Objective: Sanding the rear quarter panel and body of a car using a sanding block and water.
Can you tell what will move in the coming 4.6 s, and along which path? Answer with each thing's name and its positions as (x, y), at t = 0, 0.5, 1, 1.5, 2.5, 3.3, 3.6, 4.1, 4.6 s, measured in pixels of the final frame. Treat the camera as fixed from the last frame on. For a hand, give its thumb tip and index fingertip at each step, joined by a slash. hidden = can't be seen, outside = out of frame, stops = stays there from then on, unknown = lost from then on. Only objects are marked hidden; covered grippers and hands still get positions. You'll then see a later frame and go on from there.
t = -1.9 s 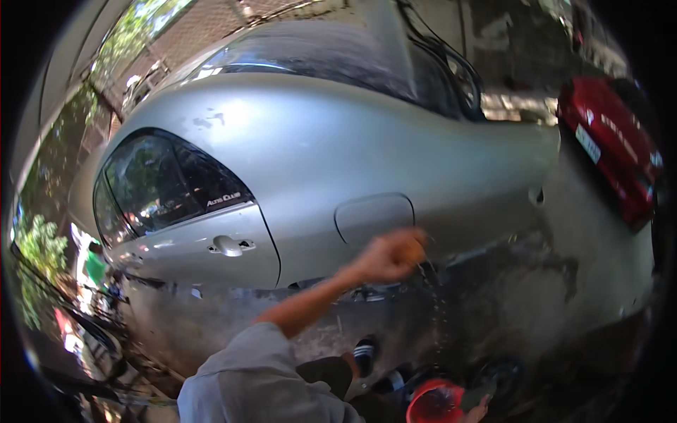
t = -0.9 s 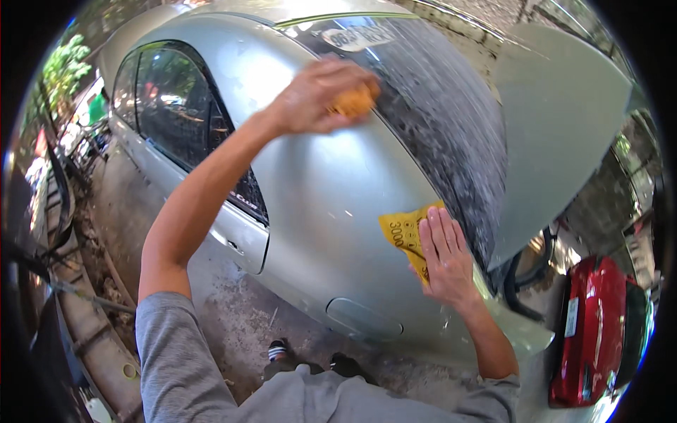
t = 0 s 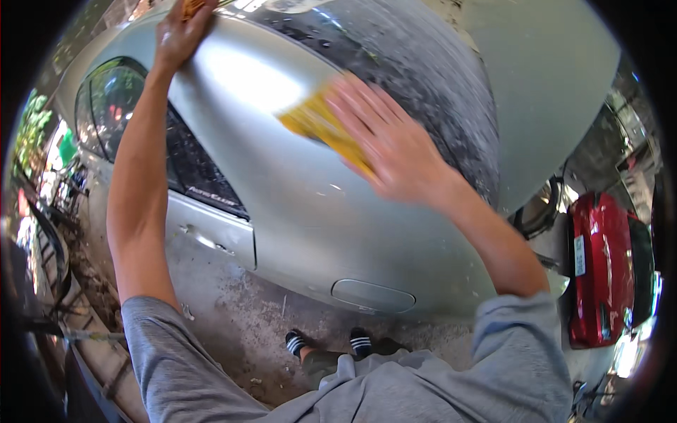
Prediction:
orange cloth: (193, 7) (191, 6) (182, 13) (226, 5) (234, 16) (472, 198) (463, 208) (521, 273) (263, 139)
yellow and gray sandpaper sheet: (326, 123) (359, 150) (319, 119) (272, 89) (216, 39) (199, 28) (257, 48) (451, 235) (268, 190)
left hand: outside outside outside outside (256, 40)/(246, 22) (237, 48)/(242, 23) (301, 79)/(302, 47) (459, 244)/(462, 215) (301, 214)/(273, 189)
right hand: (348, 156)/(338, 96) (378, 177)/(373, 120) (342, 152)/(335, 96) (280, 119)/(298, 46) (229, 9)/(235, 13) (467, 202)/(473, 180) (456, 207)/(468, 189) (516, 275)/(516, 267) (269, 151)/(283, 150)

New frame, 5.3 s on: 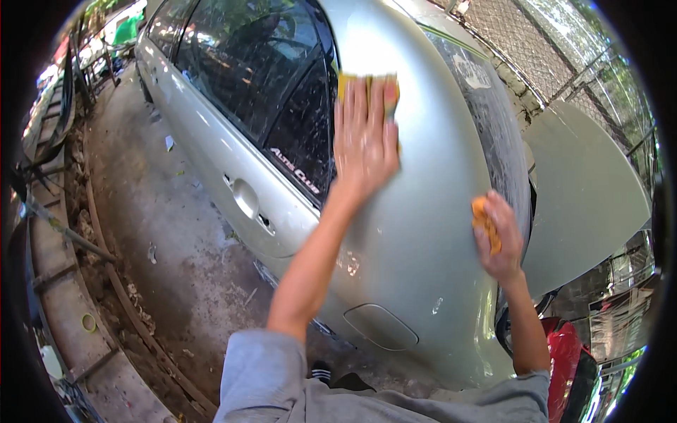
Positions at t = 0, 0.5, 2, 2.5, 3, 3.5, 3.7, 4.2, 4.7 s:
orange cloth: (484, 221) (490, 244) (499, 238) (513, 250) (514, 251) (525, 247) (512, 253) (506, 257) (408, 20)
yellow and gray sandpaper sheet: (368, 98) (386, 113) (431, 58) (400, 148) (400, 191) (368, 210) (414, 189) (429, 53) (384, 6)
left hand: (390, 136)/(376, 94) (402, 126)/(389, 85) (416, 94)/(443, 77) (399, 173)/(430, 151) (375, 224)/(405, 210) (361, 251)/(381, 225) (395, 233)/(421, 210) (438, 88)/(450, 71) (405, 51)/(418, 36)
right hand: (478, 223)/(483, 201) (483, 253)/(494, 229) (497, 241)/(521, 230) (509, 247)/(528, 244) (513, 245)/(529, 244) (519, 244)/(534, 240) (511, 249)/(527, 248) (505, 252)/(519, 250) (404, 10)/(413, 15)

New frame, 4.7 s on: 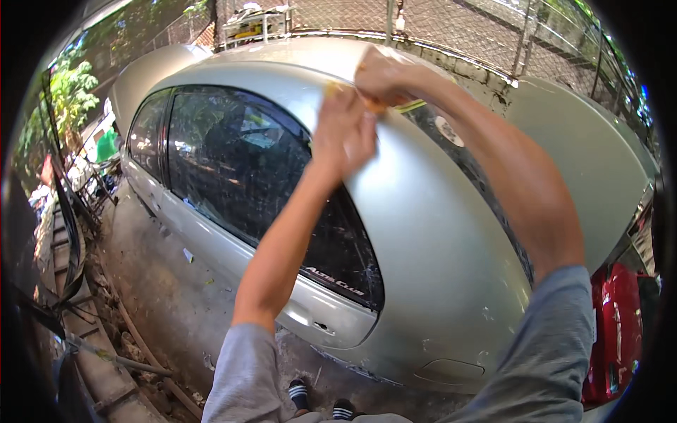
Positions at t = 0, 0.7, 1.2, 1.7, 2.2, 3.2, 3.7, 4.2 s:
orange cloth: (374, 105) (521, 225) (510, 221) (508, 222) (510, 230) (492, 153) stops
yellow and gray sandpaper sheet: (347, 98) (338, 91) (324, 88) (331, 93) (314, 67) (383, 53) (388, 66) (404, 62)
left hand: (384, 138)/(389, 116) (331, 101)/(337, 82) (329, 104)/(332, 87) (335, 105)/(335, 89) (305, 67)/(306, 70) (358, 35)/(377, 36) (371, 54)/(371, 40) (406, 43)/(405, 48)
right hand: (367, 96)/(375, 94) (510, 223)/(512, 208) (509, 221)/(511, 206) (505, 221)/(509, 208) (506, 225)/(511, 212) (395, 59)/(424, 47) (407, 66)/(407, 57) (412, 70)/(420, 51)

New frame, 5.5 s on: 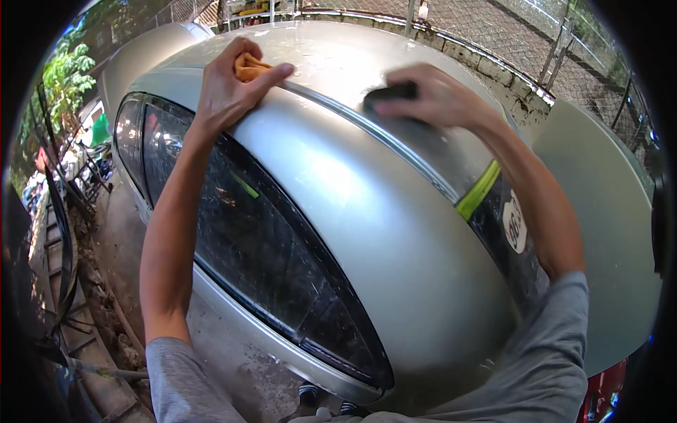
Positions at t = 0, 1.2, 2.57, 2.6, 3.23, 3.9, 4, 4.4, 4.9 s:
orange cloth: (251, 68) (277, 53) (263, 55) (255, 53) (492, 144) (331, 84) (293, 90) (293, 77) (297, 80)
yellow and gray sandpaper sheet: (389, 96) (343, 63) (439, 153) (440, 164) (482, 166) (491, 171) (490, 184) (482, 179) (471, 158)
left hand: (281, 65)/(260, 62) (294, 57)/(280, 56) (284, 57)/(273, 61) (280, 56)/(270, 60) (504, 113)/(497, 131) (365, 88)/(361, 82) (316, 81)/(317, 71) (306, 64)/(304, 56) (316, 66)/(307, 62)
right hand: (362, 104)/(374, 94) (325, 79)/(333, 74) (424, 151)/(426, 139) (429, 155)/(430, 142) (464, 177)/(473, 181) (479, 173)/(491, 183) (470, 179)/(481, 188) (471, 170)/(488, 183) (458, 154)/(470, 163)

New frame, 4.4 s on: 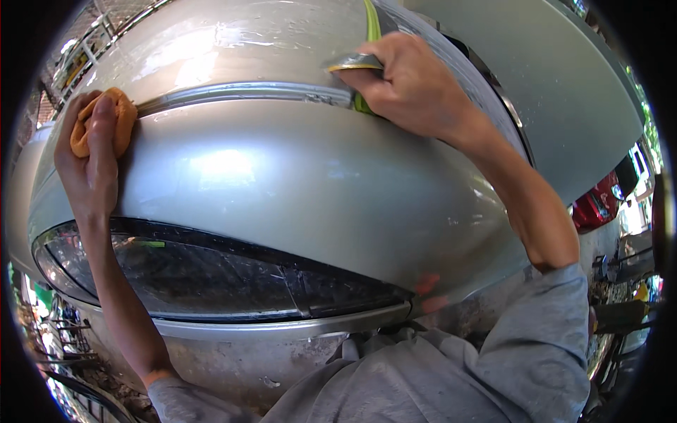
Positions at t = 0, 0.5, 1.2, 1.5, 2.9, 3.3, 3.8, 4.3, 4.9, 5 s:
orange cloth: (105, 124) (108, 124) (111, 126) (83, 133) (71, 138) (76, 133) (74, 139) (111, 109) stops
yellow and gray sandpaper sheet: (354, 63) (328, 50) (260, 63) (208, 32) (191, 51) (221, 21) (242, 25) (285, 31) (352, 39) (336, 71)
left hand: (101, 105)/(101, 97) (108, 99)/(106, 99) (142, 126)/(109, 102) (94, 125)/(88, 124) (88, 124)/(84, 127) (88, 124)/(83, 124) (84, 128)/(78, 130) (134, 95)/(115, 103) stops
right hand: (335, 63)/(364, 63) (310, 57)/(332, 56) (250, 78)/(271, 71) (204, 58)/(215, 48) (178, 59)/(201, 49) (211, 46)/(232, 35) (239, 50)/(260, 43) (280, 57)/(292, 48) (336, 62)/(341, 58) (331, 66)/(338, 59)

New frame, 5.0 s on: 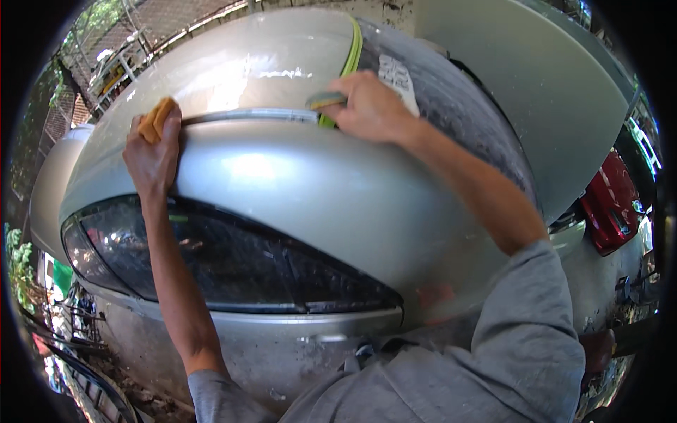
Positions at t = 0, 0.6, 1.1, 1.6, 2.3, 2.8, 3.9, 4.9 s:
orange cloth: (157, 119) (153, 127) (150, 127) (155, 123) (138, 127) (261, 64) (483, 249) (488, 417)
yellow and gray sandpaper sheet: (327, 100) (325, 55) (272, 57) (280, 56) (190, 93) (466, 115) (532, 219) (502, 420)
left hand: (172, 114)/(159, 117) (166, 120)/(156, 124) (167, 119)/(158, 122) (174, 118)/(161, 124) (147, 120)/(146, 121) (274, 77)/(261, 73) (501, 220)/(484, 230) (503, 411)/(496, 411)
right hand: (321, 96)/(329, 91) (306, 80)/(316, 76) (259, 79)/(273, 74) (284, 77)/(291, 78) (190, 110)/(196, 102) (447, 120)/(466, 122) (528, 218)/(527, 207) outside

